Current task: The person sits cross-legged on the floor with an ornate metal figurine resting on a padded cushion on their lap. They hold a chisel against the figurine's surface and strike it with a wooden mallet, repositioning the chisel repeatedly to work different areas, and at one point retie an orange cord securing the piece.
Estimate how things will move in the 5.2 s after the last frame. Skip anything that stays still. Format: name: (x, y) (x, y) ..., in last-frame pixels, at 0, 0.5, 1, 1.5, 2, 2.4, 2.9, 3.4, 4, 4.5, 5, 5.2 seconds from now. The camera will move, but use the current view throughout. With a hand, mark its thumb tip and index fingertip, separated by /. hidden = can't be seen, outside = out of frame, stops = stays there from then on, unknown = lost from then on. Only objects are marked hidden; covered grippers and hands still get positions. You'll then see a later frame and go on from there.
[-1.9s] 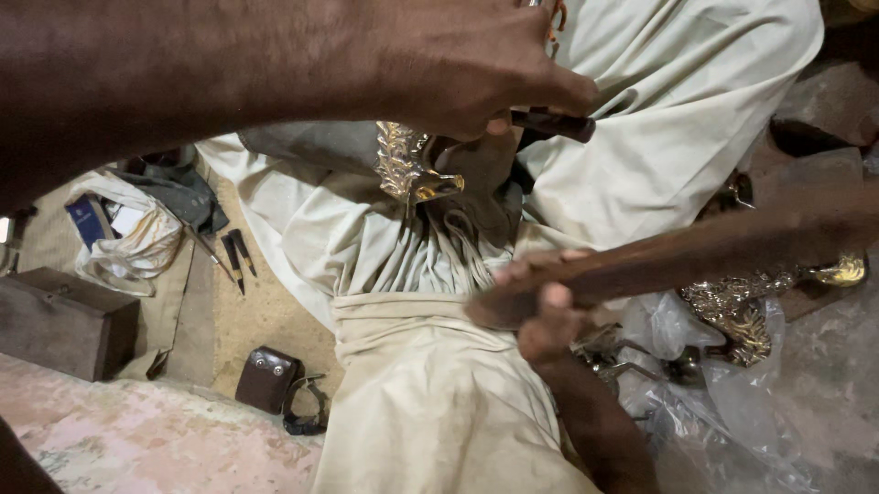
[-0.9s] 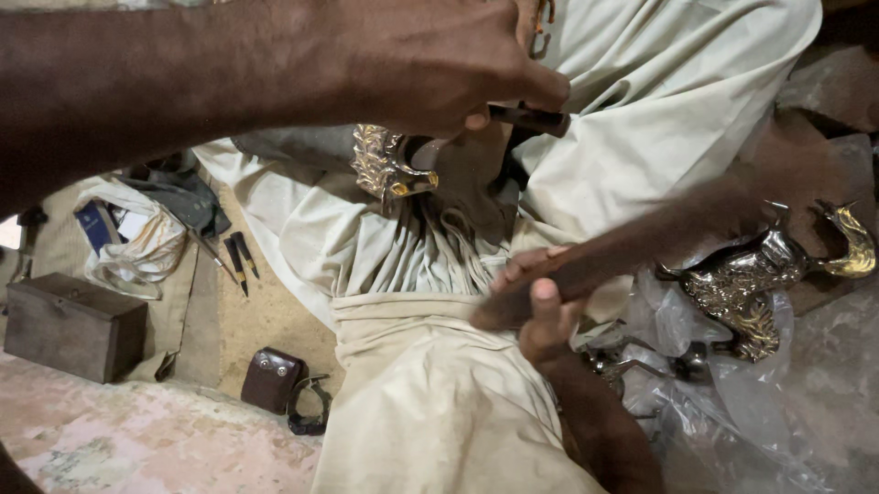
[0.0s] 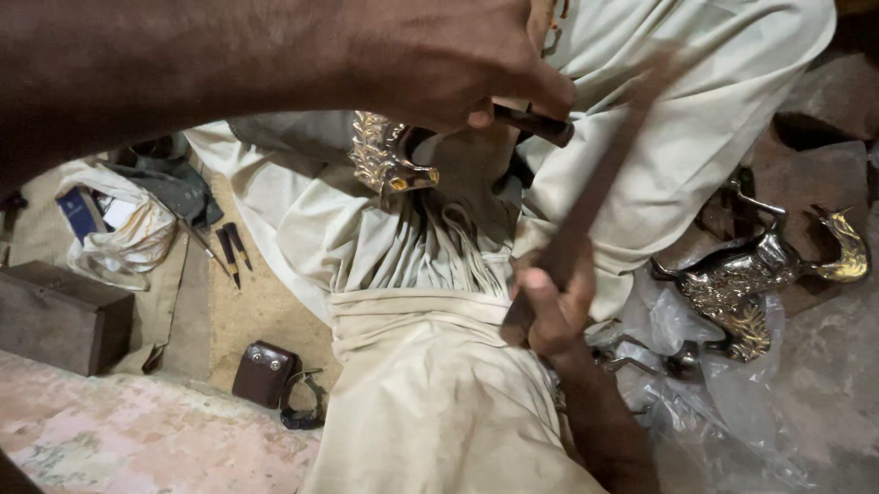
wooden mallet stick: (593, 192) (711, 214) (672, 124) (665, 139) (609, 150) (609, 152) (669, 174) (697, 142) (700, 117) (729, 109) (753, 112) (750, 113)
metal chisel: (519, 119) (516, 104) (514, 88) (513, 99) (504, 102) (501, 115) (502, 119) (470, 93) (477, 100) stops
left hand: (514, 104)/(544, 98) (478, 51)/(504, 41) (479, 116)/(541, 57) (481, 149)/(545, 68) (473, 122)/(528, 75) (490, 154)/(541, 91) (476, 152)/(537, 93) (458, 115)/(455, 99) (428, 122)/(454, 94) (434, 130)/(460, 95) (422, 132)/(463, 97) (419, 131)/(468, 87)
right hand: (541, 273)/(548, 242) (580, 273)/(599, 237) (609, 222)/(672, 181) (607, 230)/(673, 197) (590, 235)/(641, 197) (593, 243)/(643, 206) (604, 246)/(663, 219) (636, 227)/(709, 193) (692, 173)/(730, 144) (671, 144)/(703, 114) (675, 153)/(696, 144) (673, 152)/(702, 134)

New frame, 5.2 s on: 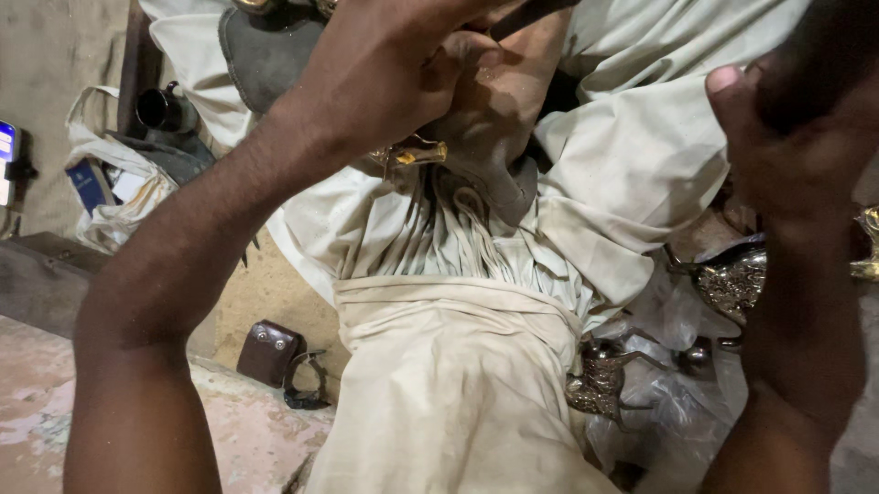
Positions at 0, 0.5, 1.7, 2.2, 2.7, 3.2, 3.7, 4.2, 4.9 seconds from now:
wooden mallet stick: (831, 41) (689, 33) outside outside outside outside outside outside outside
metal chisel: (515, 21) (514, 22) outside outside outside outside outside outside outside
left hand: (445, 61)/outside (448, 50)/(492, 11) outside (439, 6)/outside (460, 26)/outside (451, 34)/outside (457, 25)/outside (446, 8)/outside outside
right hand: (731, 94)/(769, 70) (715, 116)/(754, 62) (793, 47)/outside (817, 31)/outside outside outside outside outside outside

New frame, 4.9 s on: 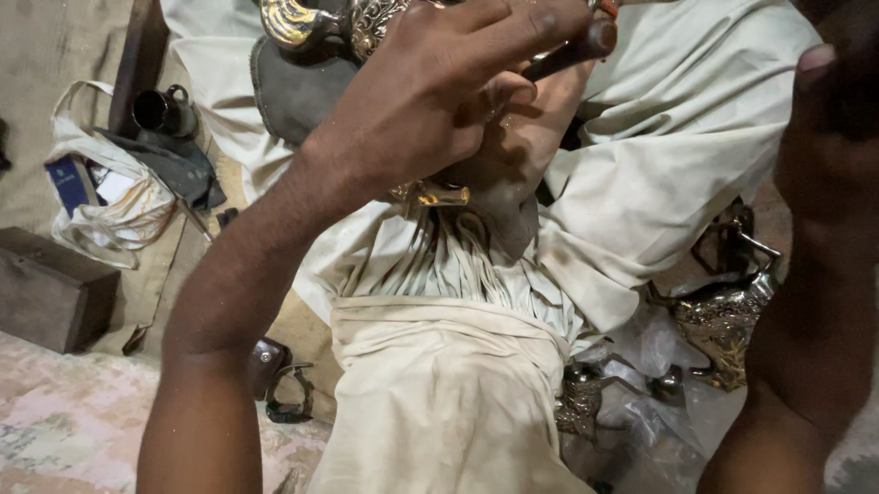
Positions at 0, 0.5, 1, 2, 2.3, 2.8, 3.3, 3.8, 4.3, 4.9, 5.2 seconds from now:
wooden mallet stick: (852, 34) outside outside outside outside outside outside outside outside outside outside
metal chisel: (552, 60) (419, 146) (640, 29) outside outside outside outside outside outside outside outside
left hand: (500, 94)/(580, 28) (455, 147)/(420, 96) (644, 15)/outside outside outside outside outside outside outside outside outside
right hand: (810, 75)/(839, 24) (634, 114)/(662, 54) outside outside outside outside outside outside outside outside outside

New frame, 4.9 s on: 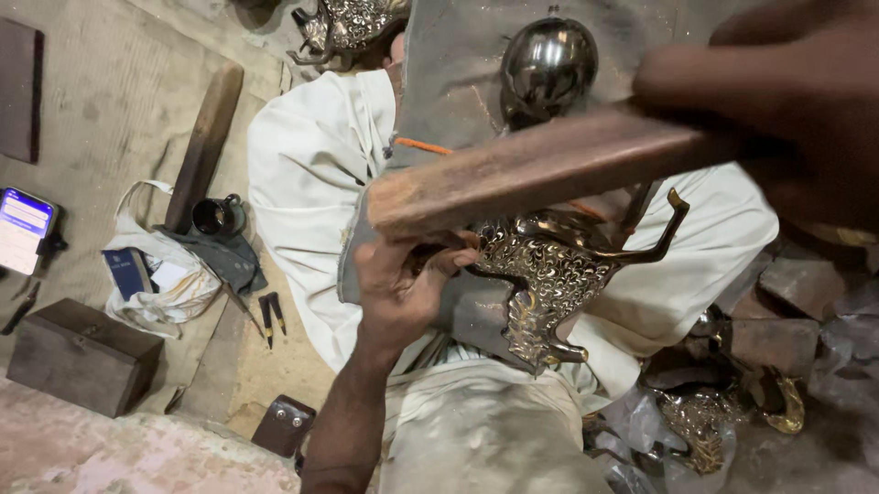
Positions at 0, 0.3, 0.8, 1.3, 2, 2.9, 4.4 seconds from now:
wooden mallet stick: (549, 165) (508, 138) (549, 103) (607, 117) (567, 69) (559, 91) (554, 104)
metal chisel: (446, 242) (446, 240) (461, 217) (457, 224) (448, 206) (449, 198) (442, 191)
left hand: (460, 251)/(453, 221) (451, 258)/(454, 228) (475, 233)/(460, 197) (468, 233)/(477, 200) (463, 220)/(446, 186) (466, 209)/(449, 174) (464, 206)/(449, 178)
right hand: (678, 154)/(637, 104) (680, 154)/(640, 105) (681, 89)/(654, 21) (759, 91)/(712, 26) (695, 29)/outside (707, 34)/outside (665, 117)/(650, 22)

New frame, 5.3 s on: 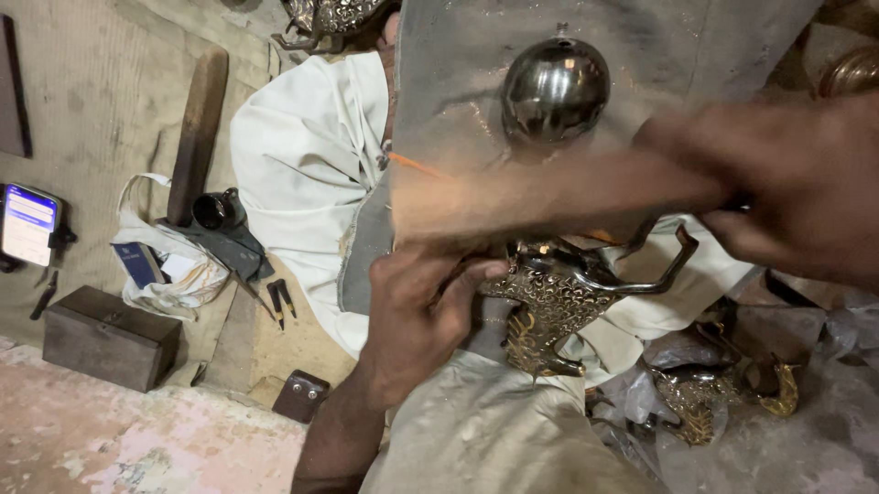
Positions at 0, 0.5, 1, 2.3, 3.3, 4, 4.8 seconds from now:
wooden mallet stick: (563, 192) (548, 152) (491, 143) (500, 77) (508, 192) (504, 167) (476, 193)
left hand: (487, 263)/(489, 236) (472, 263)/(455, 226) (481, 254)/(467, 214) (481, 259)/(467, 220) (480, 267)/(470, 242) (480, 264)/(468, 226) (472, 259)/(450, 232)
right hand: (714, 206)/(659, 150) (664, 195)/(633, 122) (643, 185)/(575, 105) (694, 171)/(625, 76) (696, 185)/(622, 114) (682, 170)/(598, 97) (629, 155)/(566, 118)

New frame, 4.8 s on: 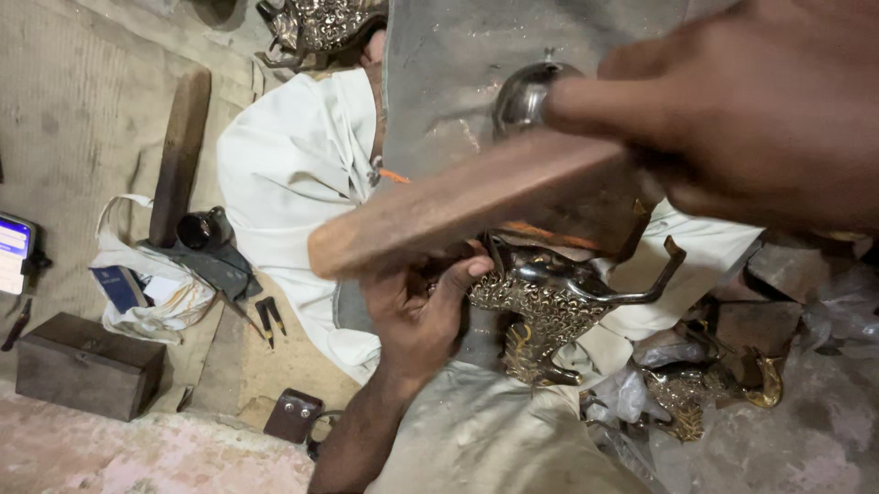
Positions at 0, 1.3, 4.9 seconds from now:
wooden mallet stick: (481, 195) (441, 111) (584, 396)
metal chisel: (460, 254) (455, 235) (439, 206)
orange cord: (522, 229) (522, 229) (572, 333)
left hand: (478, 260)/(455, 235) (480, 262)/(456, 228) (501, 251)/(485, 179)
right hand: (630, 153)/(568, 119) (678, 157)/(614, 91) unknown

